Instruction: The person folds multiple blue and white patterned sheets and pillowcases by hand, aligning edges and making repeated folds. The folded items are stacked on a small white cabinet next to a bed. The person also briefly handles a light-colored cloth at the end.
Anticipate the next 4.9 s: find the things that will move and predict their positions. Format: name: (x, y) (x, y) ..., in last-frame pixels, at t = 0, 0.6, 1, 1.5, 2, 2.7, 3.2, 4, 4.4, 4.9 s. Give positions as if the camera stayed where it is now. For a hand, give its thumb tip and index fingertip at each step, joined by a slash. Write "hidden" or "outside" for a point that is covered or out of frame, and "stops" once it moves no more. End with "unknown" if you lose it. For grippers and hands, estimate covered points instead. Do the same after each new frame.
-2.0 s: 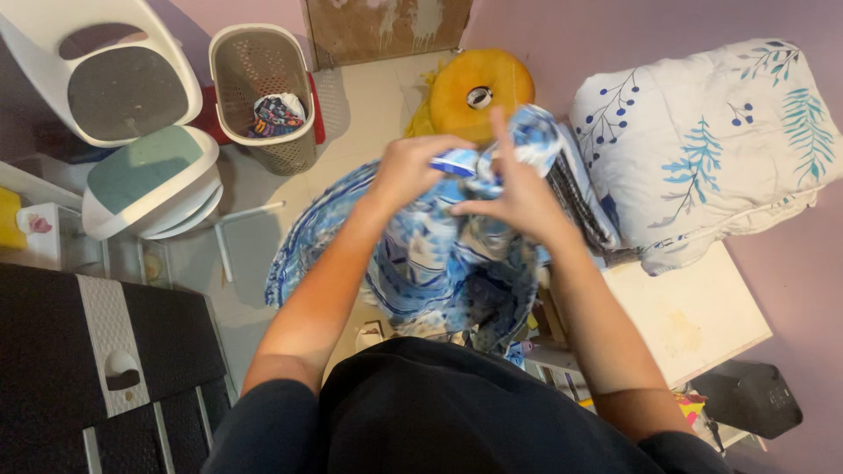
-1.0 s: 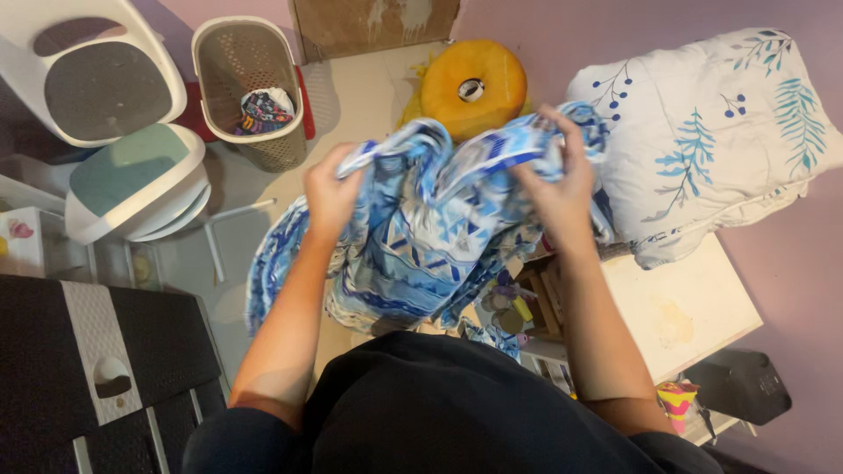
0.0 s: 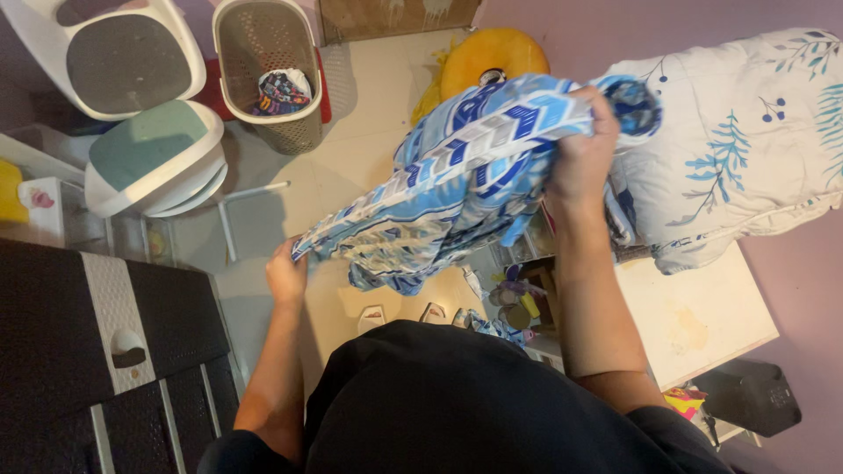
blue and white patterned sheet: (454, 184) (397, 183) (390, 204) (373, 241) (395, 243) (449, 199) (449, 186) (387, 179) (422, 167) (415, 183)
left hand: (305, 250)/(301, 236) (337, 233)/(347, 238) (429, 176)/(432, 186) (427, 179)/(438, 186) (406, 236)/(403, 218) (303, 243)/(280, 248) (206, 230)/(197, 222) (108, 188)/(132, 169) (173, 157)/(171, 116) (119, 173)/(100, 145)
right hand: (557, 117)/(562, 114) (455, 103)/(475, 70) (455, 162)/(461, 151) (439, 207)/(441, 169) (447, 184)/(446, 162) (591, 129)/(605, 100) (633, 95)/(647, 71) (628, 121)/(638, 113) (661, 119)/(673, 106) (683, 114)/(671, 98)

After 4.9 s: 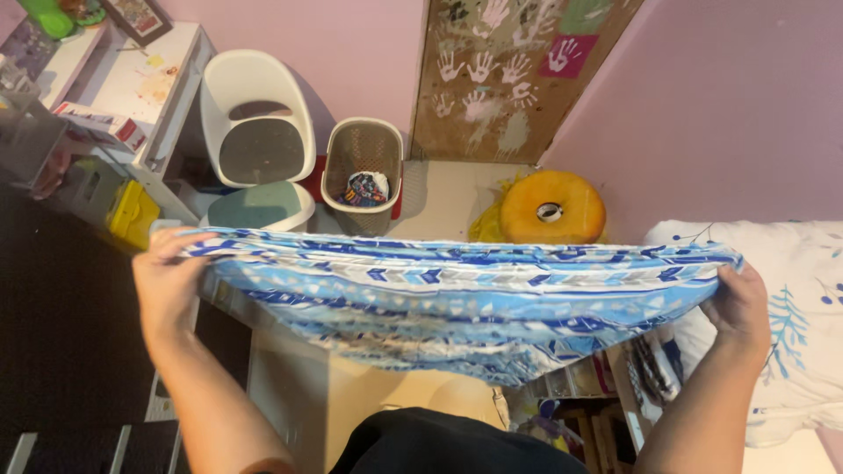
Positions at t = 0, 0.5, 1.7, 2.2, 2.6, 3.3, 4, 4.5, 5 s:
blue and white patterned sheet: (454, 296) (420, 258) (461, 303) (454, 302) (468, 284) (414, 276) (441, 279) (580, 315) outside
left hand: (215, 258)/(209, 236) (328, 183)/(320, 177) (388, 264)/(377, 227) (494, 293)/(495, 268) (515, 286)/(526, 267) (380, 228)/(421, 218) (422, 202)/(443, 182) (601, 139)/(616, 115) unknown
right hand: (720, 263)/(706, 246) (553, 170)/(554, 164) (534, 267)/(545, 243) (506, 308)/(553, 285) (453, 355)/(493, 318) (451, 334)/(478, 312) (484, 372)/(500, 365) outside outside

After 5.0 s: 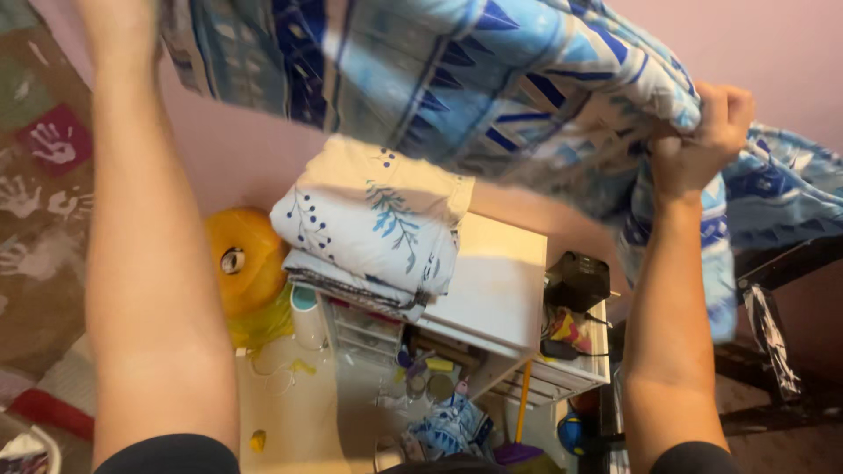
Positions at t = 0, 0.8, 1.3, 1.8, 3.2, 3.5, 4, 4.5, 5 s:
blue and white patterned sheet: (487, 99) (345, 204) (351, 201) (358, 209) (341, 185) (434, 196) (462, 210) (463, 212) (482, 225)
right hand: (670, 122)/(687, 96) (507, 281)/(511, 262) (559, 238)/(569, 232) (574, 227)/(561, 217) (449, 228)/(473, 193) (404, 257)/(418, 231) (451, 303)/(454, 287) (523, 274)/(471, 266) (544, 274)/(521, 264)

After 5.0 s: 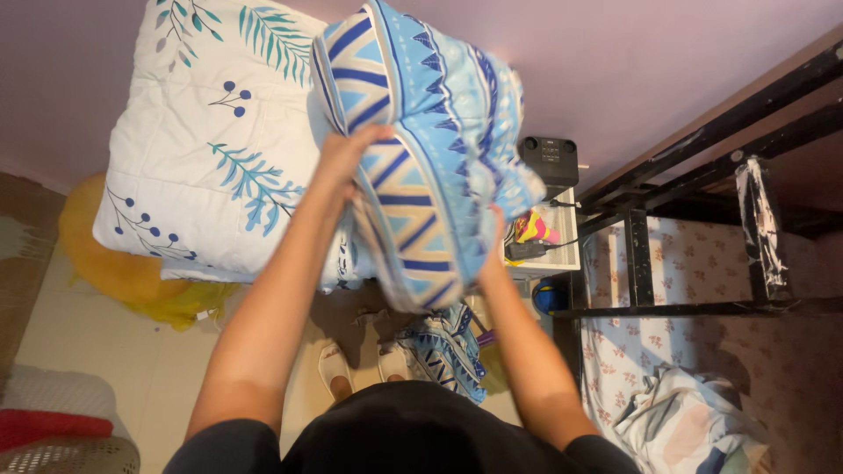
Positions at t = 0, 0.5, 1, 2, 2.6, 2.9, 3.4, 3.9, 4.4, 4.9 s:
blue and white patterned sheet: (428, 158) (458, 202) (455, 210) (393, 228) stops
blue patterned cloth with gathered edge: (445, 365) (445, 365) (445, 365) (445, 365) (445, 365) (445, 365) (443, 351) (432, 347) (399, 384) (383, 366)
left hand: (387, 134)/(380, 122) (441, 303)/(441, 306) (417, 245)/(381, 201) (441, 242)/(413, 196) (394, 371)/(406, 362) (405, 380)/(413, 374) (425, 371)/(433, 357) (404, 379)/(415, 346) (388, 382)/(386, 375) (369, 362)/(366, 359)
right hand: (498, 206)/(471, 200) (528, 175)/(530, 179) (516, 206)/(511, 211) (463, 228)/(478, 199) (488, 377)/(512, 356) (473, 390)/(494, 376) (442, 366)/(471, 347) (429, 365)/(430, 361) (442, 350)/(446, 341) (440, 319)/(465, 315)

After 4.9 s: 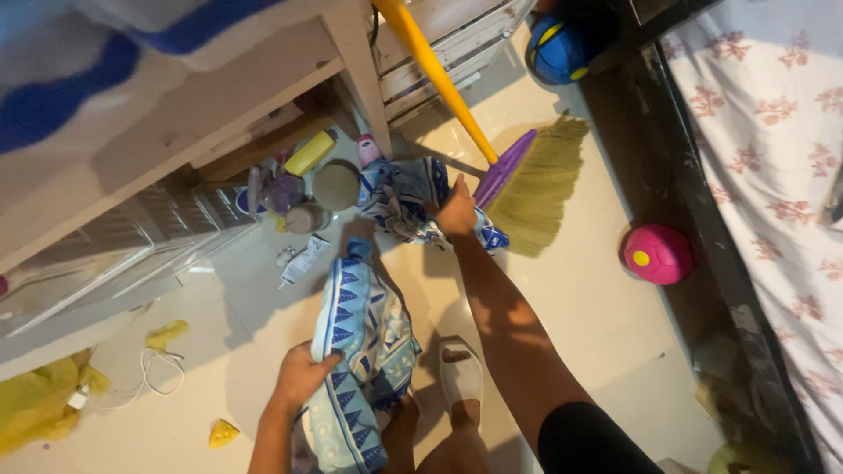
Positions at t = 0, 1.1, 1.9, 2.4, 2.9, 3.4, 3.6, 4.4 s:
blue patterned cloth with gathered edge: (358, 355) outside outside hidden hidden hidden hidden hidden
left hand: (337, 356)/(334, 349) outside unknown
right hand: (427, 206)/(465, 174) (732, 354)/(674, 316) unknown

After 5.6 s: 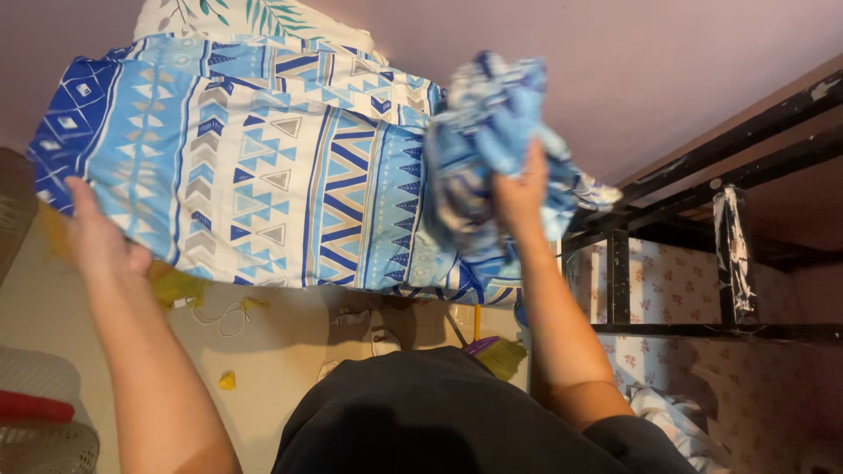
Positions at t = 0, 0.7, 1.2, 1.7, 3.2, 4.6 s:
blue patterned cloth with gathered edge: (303, 178) (277, 150) (184, 268) (121, 321) outside (9, 469)
blue and white patterned pillowcase: hidden hidden (487, 130) (371, 129) outside outside
left hand: (85, 181)/(106, 173) (41, 63)/(67, 54) outside outside outside outside
right hand: (493, 162)/(510, 132) (471, 200)/(472, 183) (572, 105)/(558, 102) (407, 83)/(408, 32) outside (16, 339)/(22, 340)

